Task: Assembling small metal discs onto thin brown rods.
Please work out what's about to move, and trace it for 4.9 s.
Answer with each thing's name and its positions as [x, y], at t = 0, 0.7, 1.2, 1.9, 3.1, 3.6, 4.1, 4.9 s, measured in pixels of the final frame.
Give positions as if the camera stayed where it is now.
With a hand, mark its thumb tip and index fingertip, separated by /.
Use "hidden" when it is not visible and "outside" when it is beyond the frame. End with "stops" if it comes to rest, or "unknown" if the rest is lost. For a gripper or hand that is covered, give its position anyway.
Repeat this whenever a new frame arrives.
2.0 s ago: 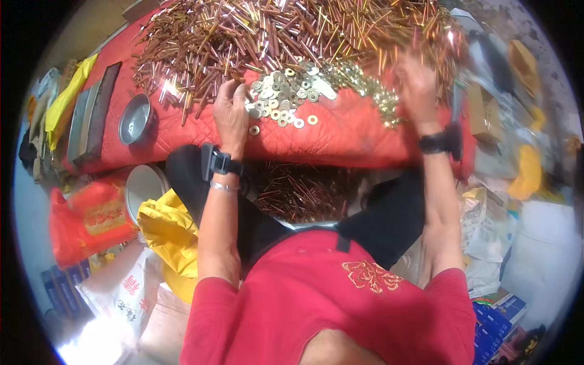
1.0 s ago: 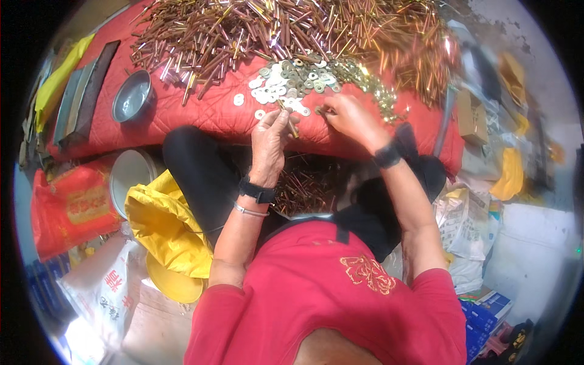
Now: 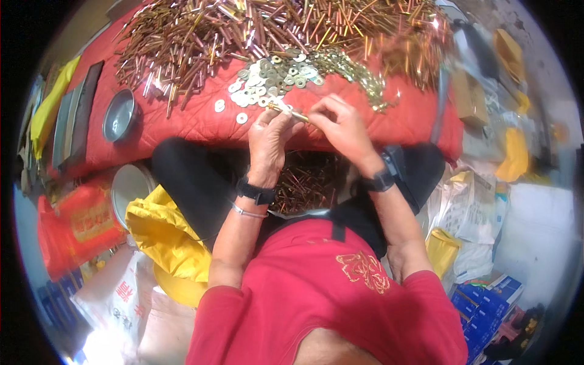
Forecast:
golden-brown metal tube: [288, 112] [303, 100] [320, 109] [312, 104] [316, 125] [313, 141] [317, 141] [325, 146]
small brass end cap: hidden hidden hidden hidden [327, 117] [325, 137] [331, 135] [334, 134]
left hand: [287, 111]/[289, 109] [308, 103]/[308, 97] [316, 111]/[319, 106] [308, 114]/[311, 101] [308, 129]/[315, 136] [309, 141]/[312, 153] [315, 144]/[313, 148] [319, 147]/[320, 152]
right hand: [315, 115]/[314, 111] [350, 76]/[343, 76] [359, 91]/[360, 88] [320, 108]/[321, 98] [331, 113]/[327, 109] [336, 134]/[332, 132] [338, 133]/[340, 132] [338, 136]/[343, 146]

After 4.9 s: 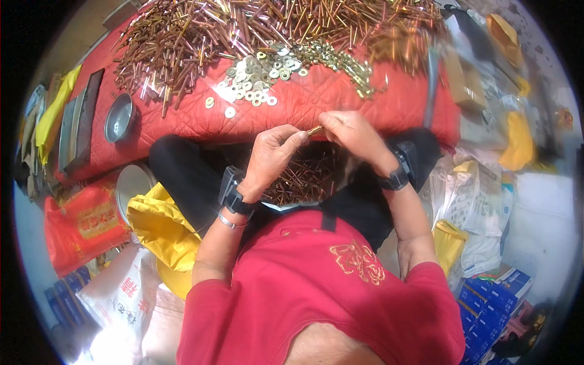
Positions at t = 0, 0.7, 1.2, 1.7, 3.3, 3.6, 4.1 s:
copper-brown metal tube: hidden hidden hidden hidden hidden [245, 72] [267, 75]
thin brown rod: hidden hidden hidden hidden hidden [318, 82] [296, 73]
left hand: [304, 134]/[306, 139] [301, 127]/[305, 139] [301, 128]/[305, 139] [303, 129]/[305, 141] [259, 41]/[250, 46] [237, 67]/[239, 63] [269, 83]/[266, 83]
right hand: [323, 123]/[330, 133] [323, 112]/[330, 117] [321, 111]/[334, 122] [317, 121]/[326, 122] [353, 48]/[350, 44] [336, 66]/[338, 62] [302, 75]/[302, 68]

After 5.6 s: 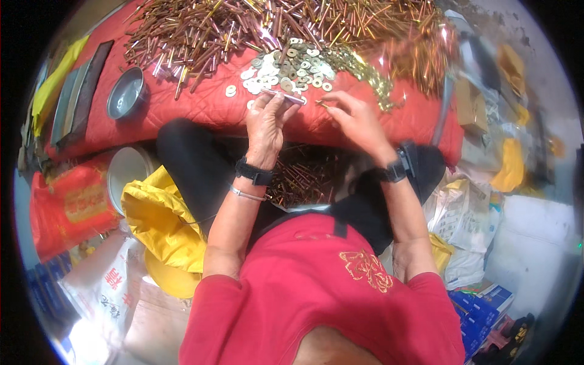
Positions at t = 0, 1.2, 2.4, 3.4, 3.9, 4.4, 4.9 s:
copper-brown metal tube: [285, 97] [301, 105] [323, 118] [325, 128] stops
small brass end cap: hidden hidden [334, 111] [337, 123] stops
left hand: [280, 94]/[282, 91] [298, 103]/[306, 109] [318, 117]/[319, 126] [320, 130]/[318, 136] [321, 124]/[319, 135] stops
right hand: [330, 110]/[325, 103] [361, 81]/[362, 76] [338, 108]/[339, 106] [341, 118]/[342, 130] [338, 112]/[342, 117] [335, 119]/[340, 117] [336, 114]/[344, 120]

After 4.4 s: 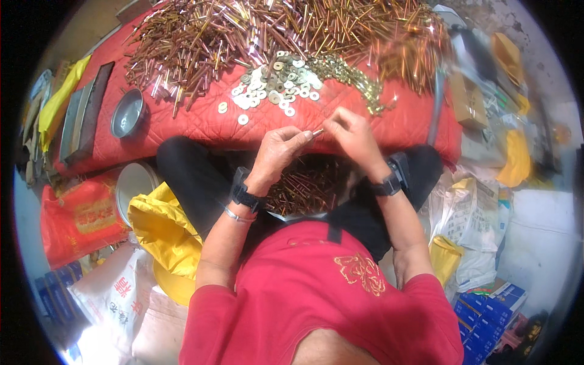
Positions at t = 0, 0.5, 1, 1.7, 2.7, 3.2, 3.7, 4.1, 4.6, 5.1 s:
copper-brown metal tube: [315, 133] [316, 133] [316, 133] [304, 157] hidden hidden hidden hidden hidden hidden
copper-brown metal tube: hidden hidden hidden hidden hidden [249, 74] [261, 76] [277, 81] [289, 88] [289, 89]
left hand: [310, 133]/[309, 143] [311, 133]/[310, 143] [310, 132]/[309, 143] [303, 142]/[296, 136] [250, 65]/[241, 66] [243, 75]/[248, 77] [256, 80]/[264, 77] [266, 84]/[274, 86] [274, 90]/[277, 93] [275, 92]/[272, 97]
right hand: [323, 127]/[329, 125] [324, 122]/[334, 127] [321, 122]/[329, 125] [331, 111]/[329, 104] [326, 104]/[328, 98] [319, 89]/[321, 88] [329, 104]/[328, 100] [315, 76]/[311, 70] [315, 86]/[310, 81] [317, 91]/[312, 83]

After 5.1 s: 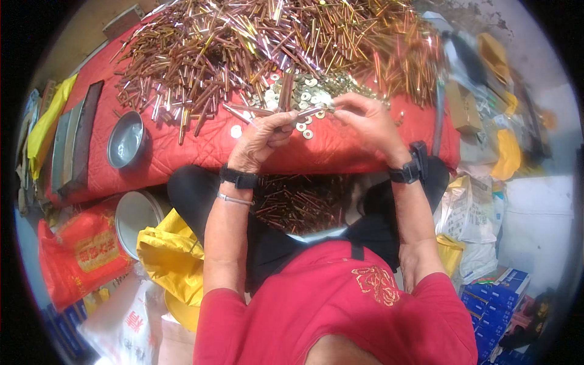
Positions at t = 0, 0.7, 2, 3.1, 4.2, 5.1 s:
copper-brown metal tube: [308, 112] [270, 105] [305, 112] [308, 116] [306, 122] [299, 133]
left hand: [293, 115]/[290, 121] [255, 96]/[264, 98] [296, 110]/[305, 117] [301, 115]/[306, 121] [298, 119]/[301, 127] [311, 143]/[316, 144]
right hand: [337, 114]/[331, 105] [288, 109]/[289, 104] [317, 103]/[314, 97] [320, 101]/[315, 89] [314, 109]/[312, 87] [356, 77]/[361, 71]

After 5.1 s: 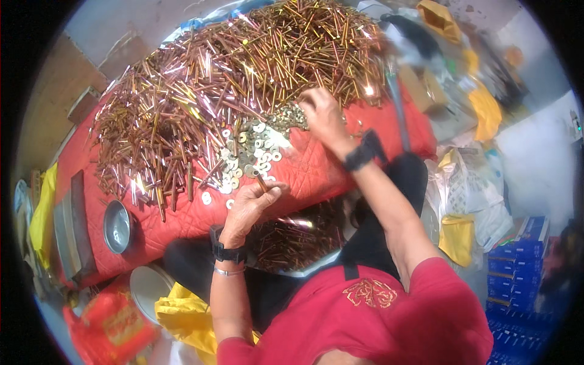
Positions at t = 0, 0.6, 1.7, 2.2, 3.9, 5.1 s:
copper-brown metal tube: [262, 183] [237, 167] [239, 167] [237, 167] [255, 162] [274, 170]
thin brown rod: [294, 100] [302, 145] [269, 155] [282, 161] hidden hidden
left hand: [275, 189]/[281, 187] [233, 164]/[249, 162] [241, 164]/[242, 162] [219, 161]/[236, 160] [248, 164]/[258, 166] [268, 172]/[272, 179]
right hand: [302, 105]/[304, 98] [314, 124]/[314, 121] [281, 147]/[282, 146] [285, 164]/[281, 158] [298, 133]/[298, 130] [275, 156]/[289, 167]

